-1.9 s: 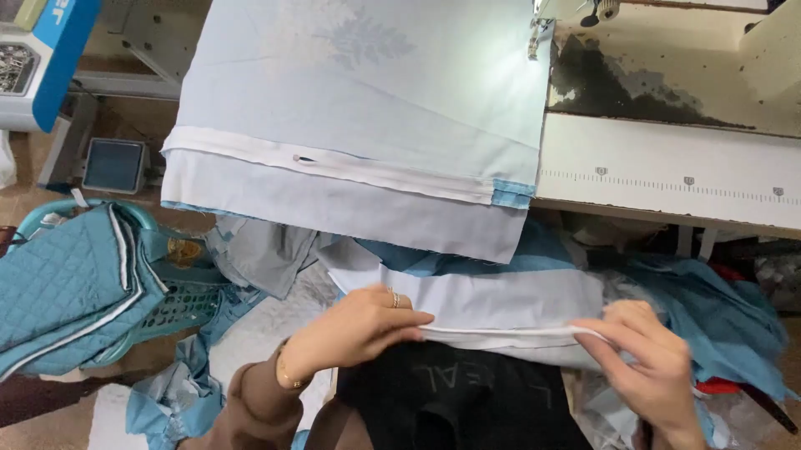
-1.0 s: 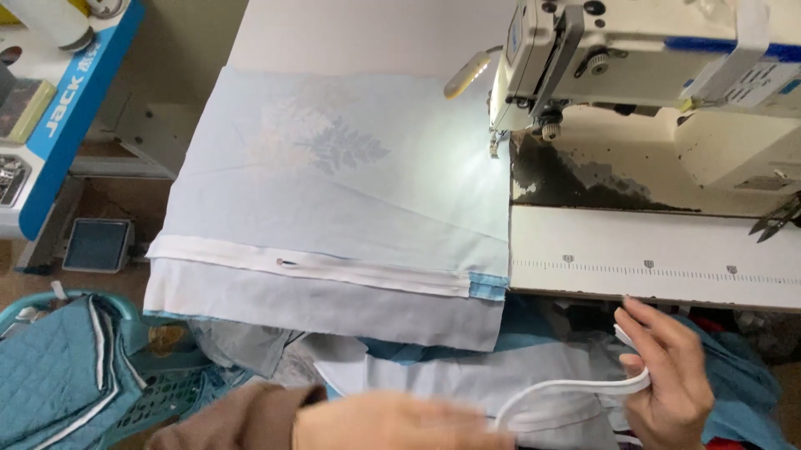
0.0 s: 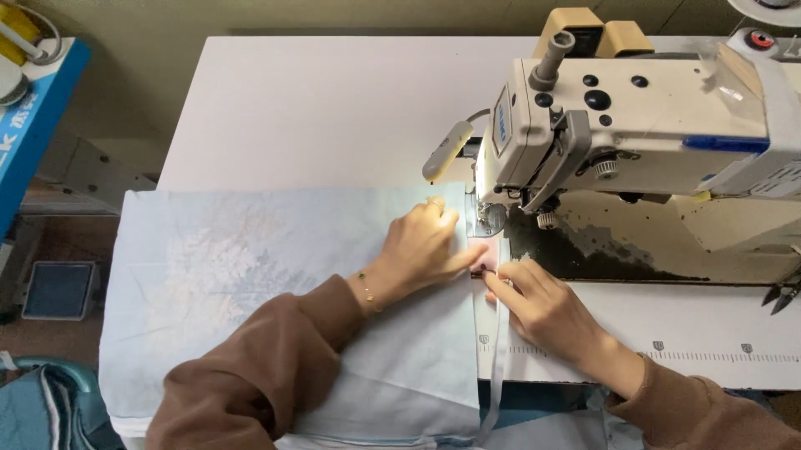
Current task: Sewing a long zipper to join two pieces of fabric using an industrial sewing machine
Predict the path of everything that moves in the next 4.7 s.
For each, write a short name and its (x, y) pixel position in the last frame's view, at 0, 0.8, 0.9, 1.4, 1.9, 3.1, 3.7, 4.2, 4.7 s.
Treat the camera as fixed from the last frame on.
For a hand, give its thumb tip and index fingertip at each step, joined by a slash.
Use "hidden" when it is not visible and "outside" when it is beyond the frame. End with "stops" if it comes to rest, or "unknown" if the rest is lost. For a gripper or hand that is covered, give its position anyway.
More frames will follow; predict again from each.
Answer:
pale blue zippered fabric cover with teal quilted layer: (294, 319) (297, 306) (297, 306) (298, 306) (296, 309) (298, 314) (298, 307) (296, 309) (307, 302)
long white tape strip: (499, 350) (495, 321) (495, 325) (491, 319) (473, 319) (483, 333) (486, 333) (484, 336) (503, 335)
left hand: (482, 251)/(445, 234) (481, 229)/(447, 227) (487, 232)/(448, 225) (454, 226)/(440, 236) (441, 221)/(431, 232) (445, 230)/(449, 222) (442, 231)/(456, 225) (437, 235)/(457, 221) (464, 232)/(465, 208)
right hand: (503, 287)/(486, 277) (495, 278)/(481, 270) (495, 269)/(486, 263) (490, 269)/(472, 260) (461, 254)/(449, 244) (460, 259)/(451, 251) (471, 262)/(459, 254) (472, 279)/(459, 255) (481, 283)/(475, 257)

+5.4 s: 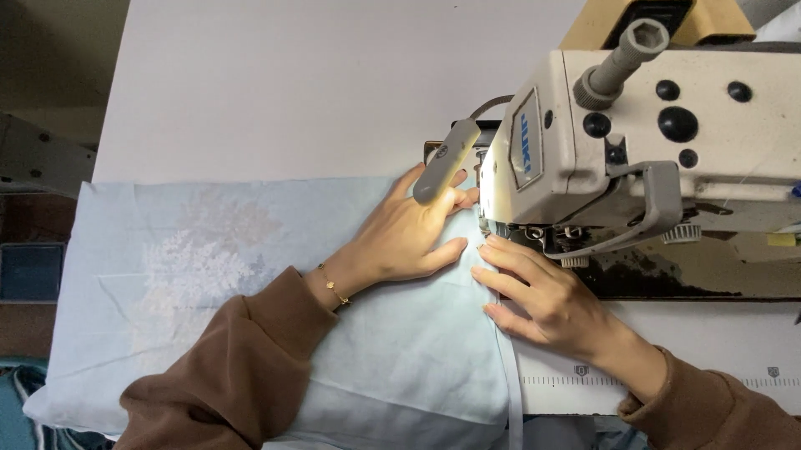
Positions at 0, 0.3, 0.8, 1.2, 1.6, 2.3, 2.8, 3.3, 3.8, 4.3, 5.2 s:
pale blue zippered fabric cover with teal quilted layer: (282, 312) (279, 332) (290, 364) (283, 379) (287, 357) (285, 421) (297, 370) (310, 385) (316, 424) (295, 436) (291, 424)
long white tape strip: (511, 369) (517, 429) (516, 413) (523, 433) (579, 407) outside (502, 436) outside outside outside outside
left hand: (465, 244)/(467, 207) (443, 268)/(442, 260) outside outside outside outside outside outside outside outside (480, 327)/(462, 338)
right hand: (484, 307)/(476, 275) (519, 402)/(508, 365) outside outside outside outside outside outside outside outside outside

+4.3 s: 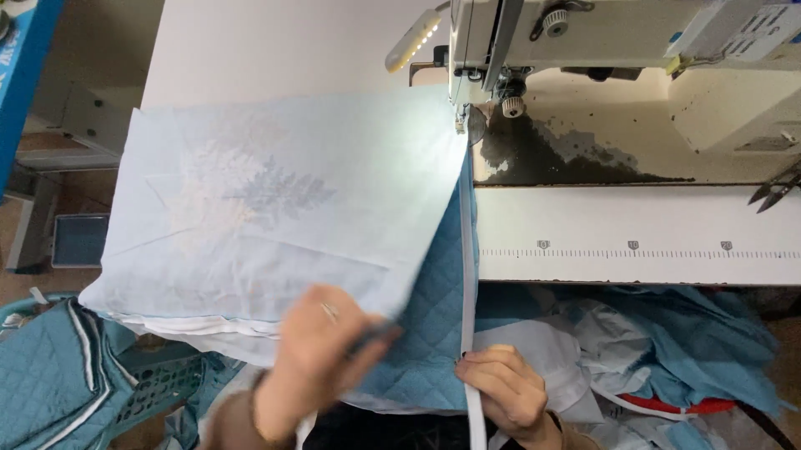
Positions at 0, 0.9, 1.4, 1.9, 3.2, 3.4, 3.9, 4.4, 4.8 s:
pale blue zippered fabric cover with teal quilted layer: (290, 231) (289, 239) (292, 211) (293, 160) (296, 52) (302, 55) (307, 55) (310, 61) (297, 69)
long white tape strip: (468, 300) (463, 416) hidden hidden (473, 231) (467, 231) (469, 234) (474, 234) (469, 237)
metal thread snips: (776, 190) (776, 190) (776, 190) (776, 190) (776, 190) (776, 190) (776, 190) (759, 190) (696, 178)
left hand: (384, 326)/(379, 324) (443, 179)/(431, 193) (462, 94)/(447, 83) (451, 45)/(443, 50) (433, 174)/(443, 153) (437, 173)/(445, 164) (449, 179)/(457, 169) (439, 177)/(470, 160) (446, 180)/(463, 167)
right hand: (470, 386)/(464, 371) (464, 400)/(466, 399) unknown

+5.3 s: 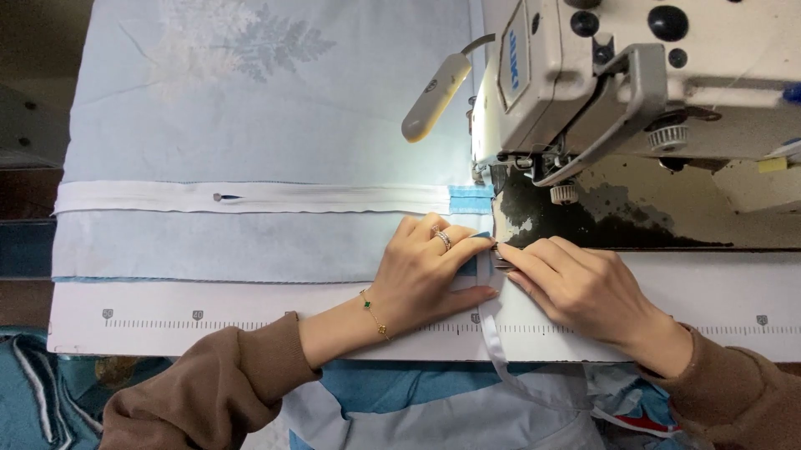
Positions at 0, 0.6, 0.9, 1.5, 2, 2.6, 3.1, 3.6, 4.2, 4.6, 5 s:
pale blue zippered fabric cover with teal quilted layer: (275, 125) (271, 130) (274, 133) (280, 134) (282, 115) (260, 93) (265, 65) (260, 54) (254, 66) (256, 71) (241, 293)
long white tape strip: (493, 340) (488, 335) (489, 336) (496, 342) (497, 336) (485, 302) (500, 268) (506, 273) (586, 264) (581, 272) (573, 298)
metal thread snips: (507, 264) (503, 257) (499, 253) (541, 253) (674, 232) stops
left hand: (493, 287)/(489, 244) (489, 286)/(487, 242) (490, 286)/(487, 245) (496, 288)/(486, 245) (488, 308)/(496, 298) (482, 125)/(477, 94) (466, 81)/(462, 66) (434, 131)/(454, 121) (326, 208)/(374, 164) (208, 205)/(256, 175) (375, 432)/(350, 396)
right hand: (506, 271)/(502, 252) (503, 259)/(503, 255) (497, 261)/(497, 262) (548, 257)/(544, 238) (491, 293)/(476, 266) (476, 269)/(466, 254) (483, 223)/(467, 202) (484, 278)/(479, 255) (528, 195)/(517, 188) (513, 208)/(508, 196) (546, 231)/(524, 214)

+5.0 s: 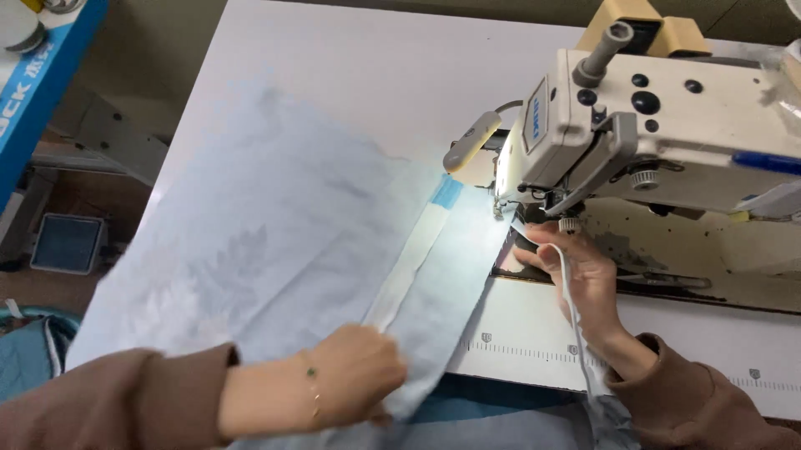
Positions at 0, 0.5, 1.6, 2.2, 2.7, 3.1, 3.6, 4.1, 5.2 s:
pale blue zippered fabric cover with teal quilted layer: (294, 275) (334, 253) (355, 234) (350, 230) (367, 212) (352, 234) (333, 333) (329, 348) (345, 379)
long white tape strip: (572, 310) (565, 300) (528, 321) (537, 314) (532, 307) (542, 318) (510, 377) (503, 343) (484, 424)
left hand: (385, 424)/(366, 387) (493, 240)/(485, 240) (489, 248)/(496, 245) (477, 228)/(501, 206) (481, 221)/(499, 203) (482, 331)/(482, 299) outside/(395, 414) (254, 348)/(262, 315) unknown
right hand: (552, 252)/(534, 237) (527, 261)/(530, 251) (515, 231)/(505, 220) (514, 233)/(499, 215) (514, 234)/(515, 215) (567, 339)/(557, 338) (491, 426)/(474, 401) (423, 449)/(431, 430) outside

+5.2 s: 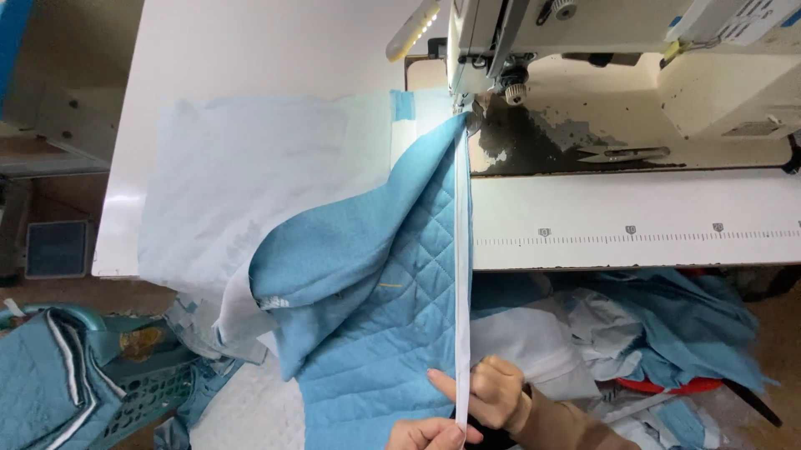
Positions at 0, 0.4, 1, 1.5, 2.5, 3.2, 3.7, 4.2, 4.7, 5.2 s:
pale blue zippered fabric cover with teal quilted layer: (319, 256) (320, 245) (320, 255) (317, 238) (317, 243) (313, 238) (311, 206) (304, 160) (294, 113) (305, 145)
long white tape strip: (462, 294) (467, 293) (467, 284) (449, 428) (459, 415) hidden hidden hidden hidden hidden
right hand: (457, 399)/(433, 370) (465, 407)/(448, 390) (458, 383)/(468, 382) (468, 397)/(465, 399) (471, 402)/(467, 401) unknown

